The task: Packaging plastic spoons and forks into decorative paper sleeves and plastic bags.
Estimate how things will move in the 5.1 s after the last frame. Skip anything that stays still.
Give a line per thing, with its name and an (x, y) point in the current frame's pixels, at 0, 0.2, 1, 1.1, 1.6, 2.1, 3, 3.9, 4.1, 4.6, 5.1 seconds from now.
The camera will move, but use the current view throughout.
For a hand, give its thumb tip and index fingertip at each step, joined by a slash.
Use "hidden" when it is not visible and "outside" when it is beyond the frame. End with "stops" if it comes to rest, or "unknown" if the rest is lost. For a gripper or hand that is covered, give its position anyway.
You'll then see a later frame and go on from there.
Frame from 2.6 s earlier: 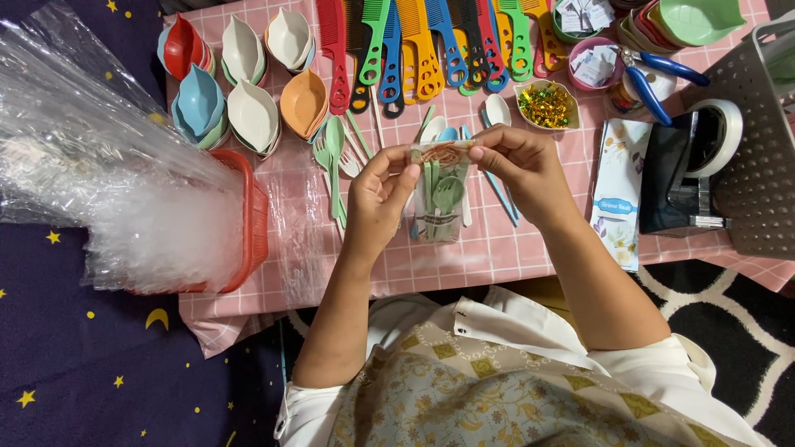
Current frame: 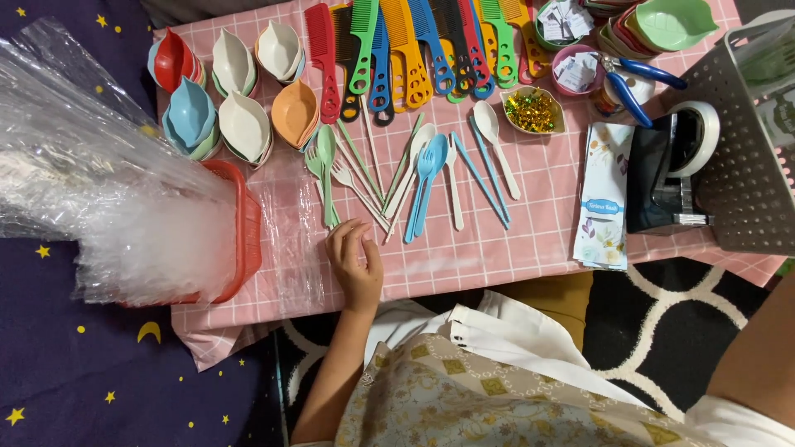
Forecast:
floral paper sleeve with blue label: (604, 195) (604, 195) (600, 186) (596, 188) (599, 188) (481, 200) (439, 200) (424, 201) (412, 205) (428, 223) (460, 204)
left hand: (364, 236)/(371, 228) (362, 236)/(370, 225) (368, 235)/(376, 223) (368, 235)/(375, 223) (368, 236)/(376, 224) (409, 236)/(411, 222) (423, 213)/(425, 228) (407, 224)/(406, 209) (392, 203)/(392, 205) (412, 211)/(409, 211) (317, 197)/(298, 178)

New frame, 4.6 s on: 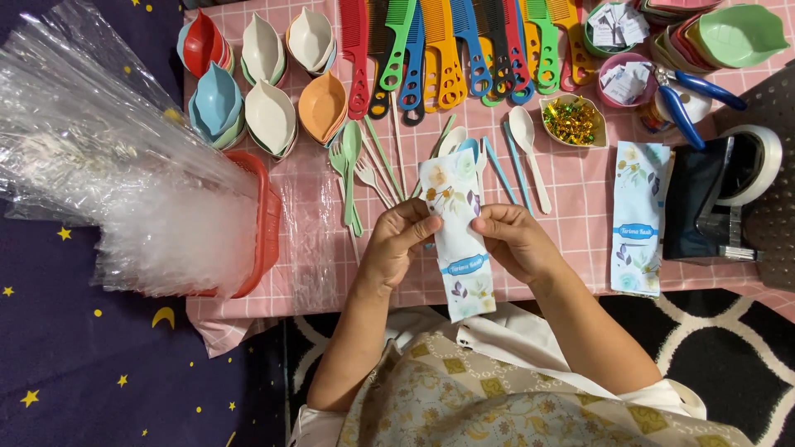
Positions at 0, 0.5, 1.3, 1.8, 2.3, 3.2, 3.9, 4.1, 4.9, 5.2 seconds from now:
floral paper sleeve with blue label: (458, 235) (490, 214) (497, 223) (557, 143) (480, 156) (611, 1) (589, 27) (594, 24) (538, 55) (512, 84)
clear plastic bag: (313, 236) (313, 236) (303, 235) (362, 234) (419, 241) (455, 238) (459, 228) (458, 229) (464, 244) (456, 251)
left hand: (442, 220)/(438, 220) (341, 194)/(323, 173) (325, 206)/(291, 171) (372, 178)/(382, 180) (434, 168)/(447, 179) (456, 175)/(466, 178) (456, 174)/(466, 175) (448, 171)/(466, 179) (457, 177)/(461, 186) (455, 177)/(454, 187)
right hand: (472, 225)/(476, 239) (506, 204)/(504, 214) (511, 209)/(509, 217) (581, 131)/(576, 148) (502, 160)/(496, 168) outside (638, 6)/(635, 32) (641, 4)/(635, 29) (575, 42)/(574, 54) (538, 74)/(547, 86)

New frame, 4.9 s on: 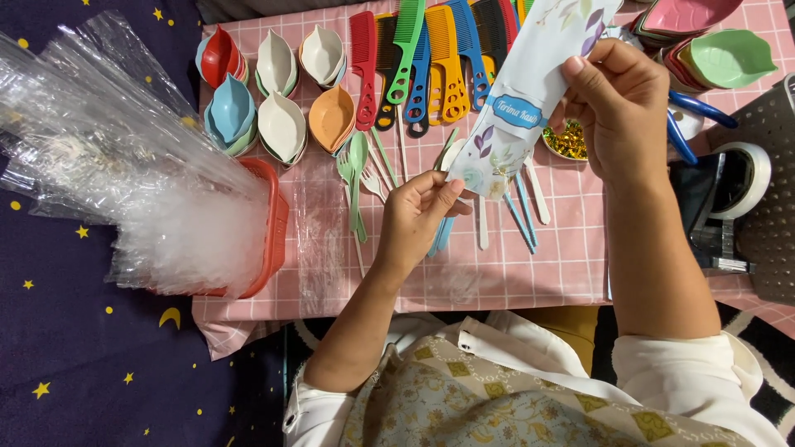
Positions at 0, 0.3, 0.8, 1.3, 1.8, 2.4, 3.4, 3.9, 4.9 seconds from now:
floral paper sleeve with blue label: (535, 75) (512, 100) (491, 126) (464, 153) (433, 184) (373, 169) (447, 187) (451, 188) (456, 179)
clear plastic bag: (465, 248) (457, 255) (442, 260) (444, 240) (431, 223) (383, 200) (443, 219) stops
white plastic spoon: (530, 173) (530, 173) (530, 173) (530, 173) (530, 173) (535, 189) (501, 66) (473, 128) (485, 113)
left hand: (459, 186)/(463, 195) (457, 186)/(456, 196) (439, 186)/(472, 181) (428, 170)/(484, 185) (404, 151)/(461, 154) (338, 138)/(404, 141) (423, 148)/(474, 154) (431, 148)/(484, 163) (430, 168)/(484, 180)
right hand: (569, 63)/(568, 74) (535, 92)/(543, 103) (506, 126)/(514, 134) (482, 149)/(489, 137) (458, 113)/(452, 95) (526, 134)/(527, 123) outside (472, 83)/(476, 70) (495, 67)/(503, 47)

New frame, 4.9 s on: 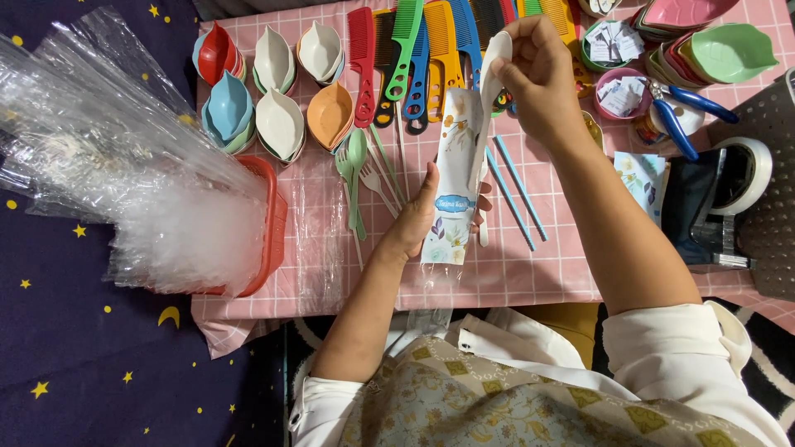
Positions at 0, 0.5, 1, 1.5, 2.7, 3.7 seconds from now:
floral paper sleeve with blue label: (456, 176) (456, 177) (456, 175) (456, 176) (438, 173) (410, 179)
clear plastic bag: (448, 217) (448, 220) (446, 219) (446, 218) (433, 214) (407, 216)
white plastic spoon: (486, 109) (490, 117) (494, 111) (486, 124) (450, 189) (421, 189)
white plastic fork: (483, 223) (483, 223) (483, 223) (483, 223) (483, 223) (493, 191)
left hand: (430, 165)/(485, 177) (426, 165)/(477, 172) (431, 164)/(475, 177) (432, 163)/(480, 174) (424, 160)/(452, 169) (391, 165)/(436, 187)
right hand: (495, 63)/(503, 42) (503, 68)/(514, 56) (517, 62)/(534, 48) (499, 78)/(514, 57) (458, 136)/(456, 128) (489, 173)/(508, 130)

